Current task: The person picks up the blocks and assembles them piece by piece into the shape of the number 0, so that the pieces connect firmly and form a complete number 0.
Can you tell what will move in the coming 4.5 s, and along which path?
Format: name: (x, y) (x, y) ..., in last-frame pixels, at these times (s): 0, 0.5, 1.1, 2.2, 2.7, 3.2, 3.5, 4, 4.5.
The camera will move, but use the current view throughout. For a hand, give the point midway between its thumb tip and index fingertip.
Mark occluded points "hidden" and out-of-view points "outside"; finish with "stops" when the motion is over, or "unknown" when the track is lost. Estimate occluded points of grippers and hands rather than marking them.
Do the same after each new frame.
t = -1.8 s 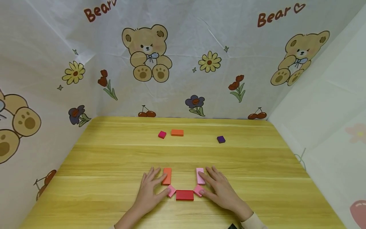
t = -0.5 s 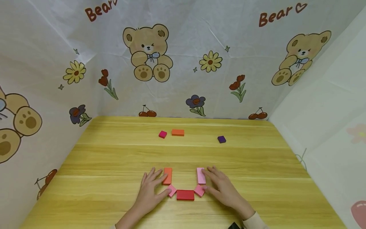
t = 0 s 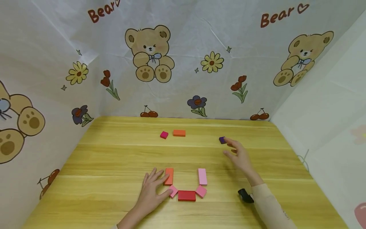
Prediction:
purple square block: (223, 140) (223, 140) (223, 140) (223, 140) (218, 144) (208, 149) (204, 154) (200, 159) (199, 162)
right hand: (227, 146) (230, 136) (228, 139) (227, 141) (222, 144) (213, 149) (208, 154) (204, 159) (203, 162)

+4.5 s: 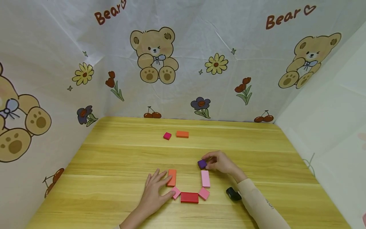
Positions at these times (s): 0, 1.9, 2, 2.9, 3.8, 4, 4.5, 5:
right hand: (207, 164) (206, 164) (206, 164) (208, 161) (211, 177) (210, 180) (206, 185) (206, 185)

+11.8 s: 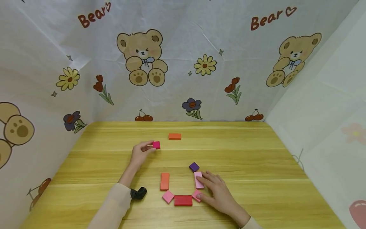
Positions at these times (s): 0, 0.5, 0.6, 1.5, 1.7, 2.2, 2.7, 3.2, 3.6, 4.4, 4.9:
magenta square block: (156, 145) (162, 155) (165, 157) (169, 165) (169, 165) stops
left hand: (156, 145) (162, 154) (164, 157) (170, 164) (169, 165) stops

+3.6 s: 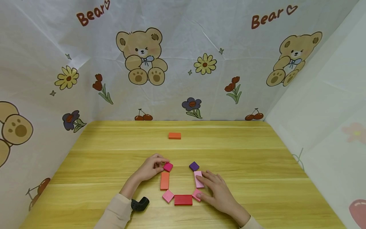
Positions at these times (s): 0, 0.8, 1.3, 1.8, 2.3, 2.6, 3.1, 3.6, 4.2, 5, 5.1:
left hand: (169, 166) (169, 167) (169, 167) (166, 164) (166, 167) (170, 174) (172, 179) (173, 181) unknown

